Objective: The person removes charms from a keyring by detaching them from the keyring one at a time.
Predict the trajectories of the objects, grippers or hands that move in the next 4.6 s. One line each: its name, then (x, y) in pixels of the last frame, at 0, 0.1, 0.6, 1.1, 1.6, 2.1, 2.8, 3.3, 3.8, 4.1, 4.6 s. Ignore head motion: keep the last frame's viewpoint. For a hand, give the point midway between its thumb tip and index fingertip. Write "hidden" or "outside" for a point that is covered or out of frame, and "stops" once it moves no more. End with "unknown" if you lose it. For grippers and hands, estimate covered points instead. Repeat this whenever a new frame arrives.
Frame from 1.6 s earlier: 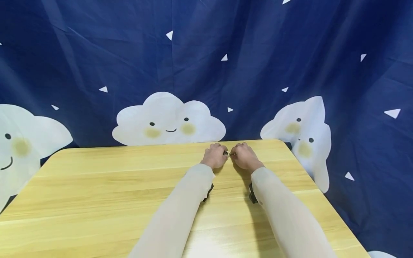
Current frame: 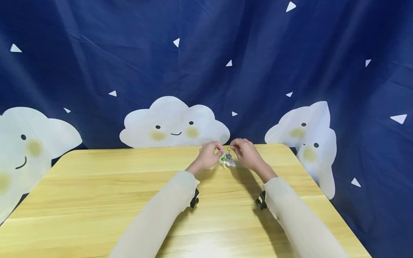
keyring with key and green and white charms: (225, 158) (223, 159) (209, 157) (197, 159) (193, 159) (193, 160) (195, 157) (192, 159) (194, 157) (189, 157) (190, 158)
blue charm with small ring: (229, 156) (227, 156) (216, 155) (205, 158) (200, 160) (200, 163) (200, 163) (199, 163) (203, 161) (197, 161) (197, 161)
left hand: (223, 152) (221, 150) (210, 148) (198, 147) (195, 147) (195, 149) (197, 146) (198, 145) (199, 144) (198, 144) (196, 144)
right hand: (230, 148) (229, 146) (219, 146) (208, 150) (202, 155) (202, 157) (201, 152) (200, 152) (203, 149) (200, 151) (197, 152)

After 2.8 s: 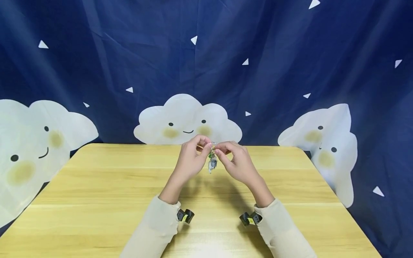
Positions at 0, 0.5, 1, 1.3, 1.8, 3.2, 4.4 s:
blue charm with small ring: (214, 163) (213, 163) (218, 161) (211, 161) (211, 160) (217, 155) (216, 156)
left hand: (210, 145) (211, 144) (213, 143) (211, 143) (209, 143) (206, 140) (202, 139)

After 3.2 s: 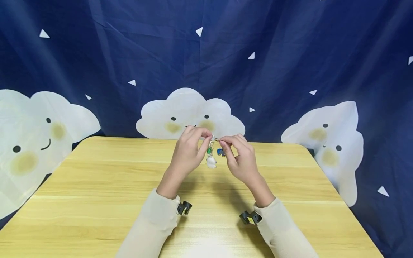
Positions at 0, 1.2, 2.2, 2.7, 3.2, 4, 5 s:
keyring with key and green and white charms: (210, 151) (210, 151) (211, 151) (211, 151) (212, 154) (210, 154) (215, 158)
left hand: (209, 136) (206, 135) (206, 136) (206, 136) (205, 141) (206, 139) (215, 145)

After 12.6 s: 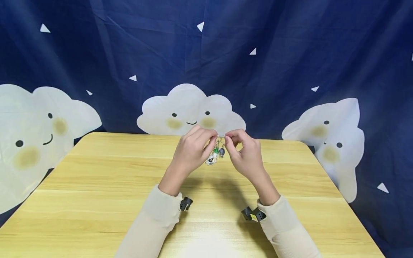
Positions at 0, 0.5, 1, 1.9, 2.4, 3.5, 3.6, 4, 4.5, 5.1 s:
blue charm with small ring: (222, 150) (222, 152) (221, 151) (222, 152) (221, 152) (220, 169) (220, 167) (217, 164) stops
left hand: (214, 137) (214, 138) (212, 136) (212, 136) (208, 134) stops
right hand: (225, 137) (225, 137) (224, 138) (224, 138) (223, 139) (221, 160) (221, 159) (222, 155) (222, 155) (223, 146)

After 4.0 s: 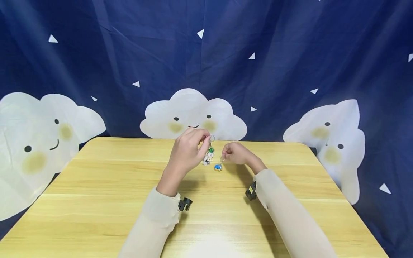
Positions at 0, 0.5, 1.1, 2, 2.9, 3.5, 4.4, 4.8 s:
keyring with key and green and white charms: (210, 150) (211, 151) (211, 151) (210, 151) (216, 152) (219, 154) (211, 157) (212, 156)
left hand: (207, 137) (208, 138) (208, 138) (208, 139) (213, 140) (216, 144) (212, 143) (210, 140)
right hand: (223, 158) (223, 158) (224, 148) (216, 144) (218, 141) (220, 145) (217, 147) (211, 151)

